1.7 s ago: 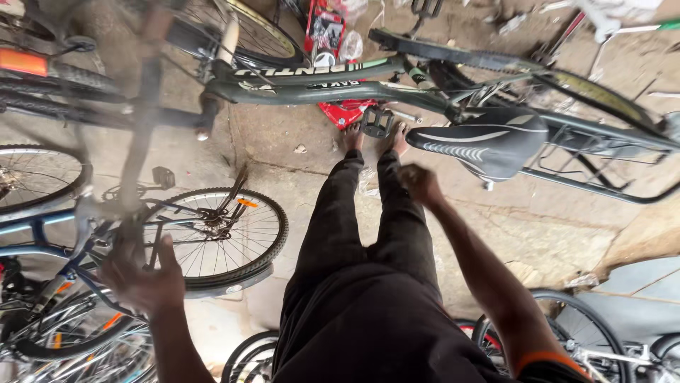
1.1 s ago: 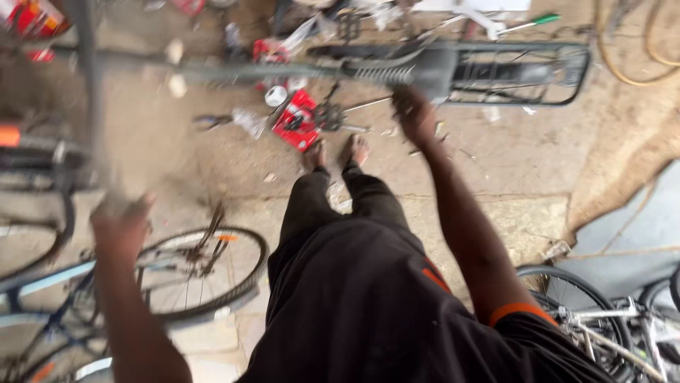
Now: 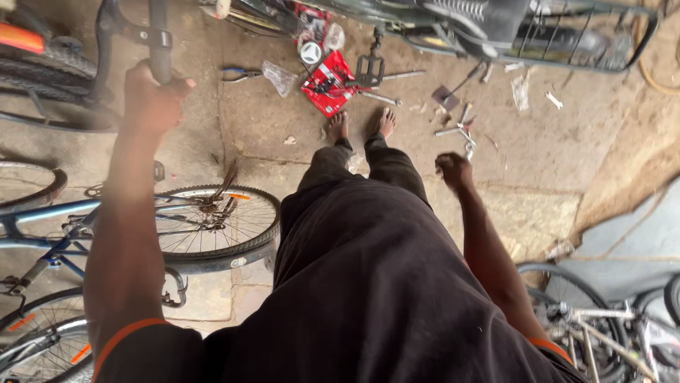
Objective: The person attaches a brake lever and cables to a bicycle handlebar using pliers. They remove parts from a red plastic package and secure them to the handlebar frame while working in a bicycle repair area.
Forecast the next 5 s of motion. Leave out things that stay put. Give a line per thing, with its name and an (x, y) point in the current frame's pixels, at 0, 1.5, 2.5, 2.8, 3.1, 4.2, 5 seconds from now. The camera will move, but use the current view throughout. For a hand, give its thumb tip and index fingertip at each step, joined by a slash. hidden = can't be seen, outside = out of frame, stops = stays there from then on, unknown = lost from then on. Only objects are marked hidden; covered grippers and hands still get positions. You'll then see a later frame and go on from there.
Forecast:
dark green bicycle: (367, 13) (337, 35) (368, 82) (417, 57) (464, 47) (481, 24) (406, 48)
left hand: (195, 79)/(182, 78) (178, 133)/(145, 128) (322, 133)/(300, 131) (514, 66)/(516, 49) (553, 31)/(533, 29) (500, 67)/(488, 69) (468, 42)/(459, 45)
right hand: (439, 158)/(435, 155) (465, 219)/(464, 216) (581, 126)/(575, 124) (549, 152)/(543, 151) (544, 137)/(547, 131) (522, 147)/(519, 146) (636, 7)/(628, 13)

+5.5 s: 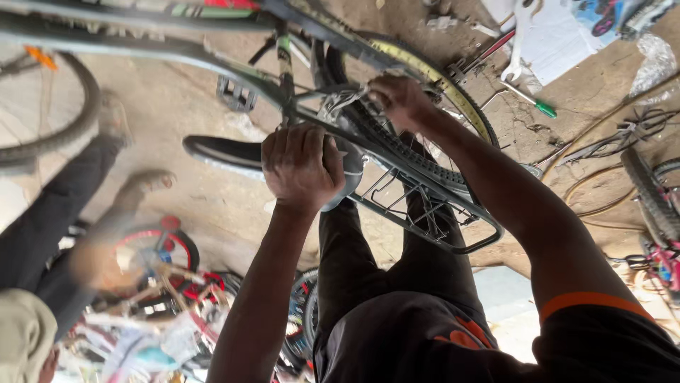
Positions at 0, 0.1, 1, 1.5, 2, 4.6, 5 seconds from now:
dark green bicycle: (255, 80) (251, 80) (259, 89) (258, 85) (260, 87) (221, 45) (217, 46)
right hand: (363, 88)/(362, 92) (359, 85)/(361, 89) (347, 82)/(360, 92) (357, 95)/(356, 107) (349, 97)/(356, 108) (312, 111)/(314, 101) (310, 100)/(305, 87)

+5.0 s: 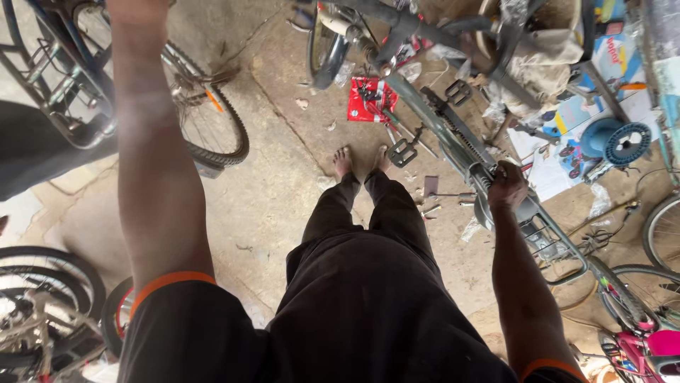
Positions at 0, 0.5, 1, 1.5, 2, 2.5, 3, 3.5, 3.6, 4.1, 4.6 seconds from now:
dark green bicycle: (441, 128) (457, 133) (438, 127) (428, 149) (416, 148) (437, 158) (451, 137) (434, 101) (416, 88) (454, 136) (414, 97)
black brake cable: hidden hidden hidden (294, 101) (294, 101) (328, 122) (351, 87) outside outside outside outside
right hand: (501, 162)/(498, 155) (497, 163)/(497, 160) (486, 164)/(485, 163) (358, 152)/(347, 155) (355, 181)/(344, 181) (286, 190)/(281, 178) (315, 161)/(312, 174) (318, 172)/(331, 168) (321, 180)/(331, 178) (313, 184)/(330, 188) (316, 185)/(333, 189)

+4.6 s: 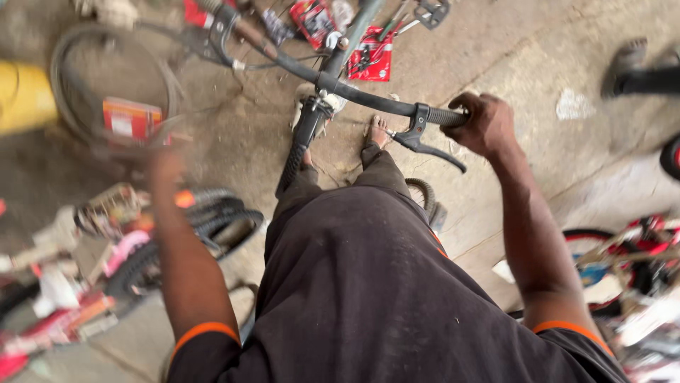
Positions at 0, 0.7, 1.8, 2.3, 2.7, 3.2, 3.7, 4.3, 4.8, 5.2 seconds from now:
dark green bicycle: (363, 21) (379, 14) (397, 62) (411, 42) (411, 40) (415, 51) (413, 46) (410, 48) (406, 49) (404, 49)
small steel wrench: hidden hidden hidden (493, 207) (487, 195) (478, 187) (482, 188) (459, 171) (434, 166) (428, 168)
black brake cable: (273, 147) (360, 105) hidden hidden hidden hidden hidden hidden hidden hidden
left hand: (184, 138)/(170, 139) (418, 132)/(438, 114) (408, 151)/(403, 145) (433, 155)/(421, 162) (434, 150)/(426, 161) (427, 136)/(416, 148) (432, 141)/(419, 154) (437, 150)/(422, 158) (433, 156)/(429, 157) (438, 157)/(430, 158)
right hand: (450, 125)/(456, 107) (456, 131)/(463, 118) (455, 154)/(462, 151) (497, 191)/(502, 190) (494, 179)/(489, 179) (489, 170)/(481, 166) (496, 168)/(480, 168) (458, 159)/(461, 162) (434, 162)/(439, 156) (441, 154)/(438, 154)

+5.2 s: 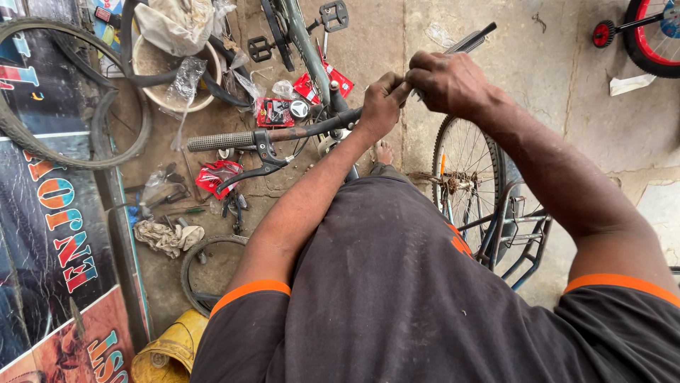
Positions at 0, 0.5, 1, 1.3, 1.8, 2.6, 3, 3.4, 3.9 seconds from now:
dark green bicycle: (308, 55) (302, 35) (306, 48) (311, 57) (311, 66) (305, 52) (307, 53) (309, 58) (310, 61)
small steel wrench: (416, 94) (414, 87) (444, 143) (439, 106) (513, 33) (492, 89) (484, 109) (517, 32) (427, 82)
left hand: (413, 79)/(410, 87) (410, 71)/(409, 91) (409, 87)/(407, 99) (410, 87)/(408, 97) (412, 84)/(408, 88) (411, 83)/(416, 86) (414, 83)/(417, 88) (424, 82)/(422, 77) (428, 80)/(423, 77)
right hand: (412, 74)/(410, 77) (412, 74)/(416, 83) (442, 140)/(438, 133) (454, 104)/(445, 104) (494, 89)/(491, 75) (480, 116)/(477, 119) (469, 113)/(457, 106) (477, 78)/(474, 80) (434, 70)/(439, 75)

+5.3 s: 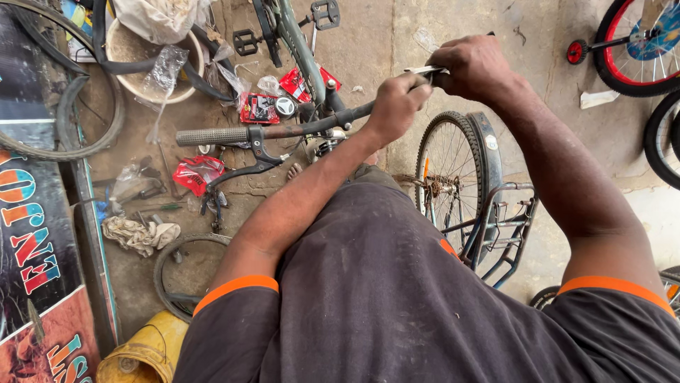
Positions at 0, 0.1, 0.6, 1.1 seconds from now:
small steel wrench: (425, 70) (429, 69) (494, 33) (482, 33)
left hand: (424, 88)/(423, 97) (423, 84)/(422, 94) (438, 60)/(439, 65) (435, 76)/(434, 73)
right hand: (429, 71)/(432, 67) (437, 73)/(435, 64) (485, 33)/(486, 21) (465, 34)/(471, 23)

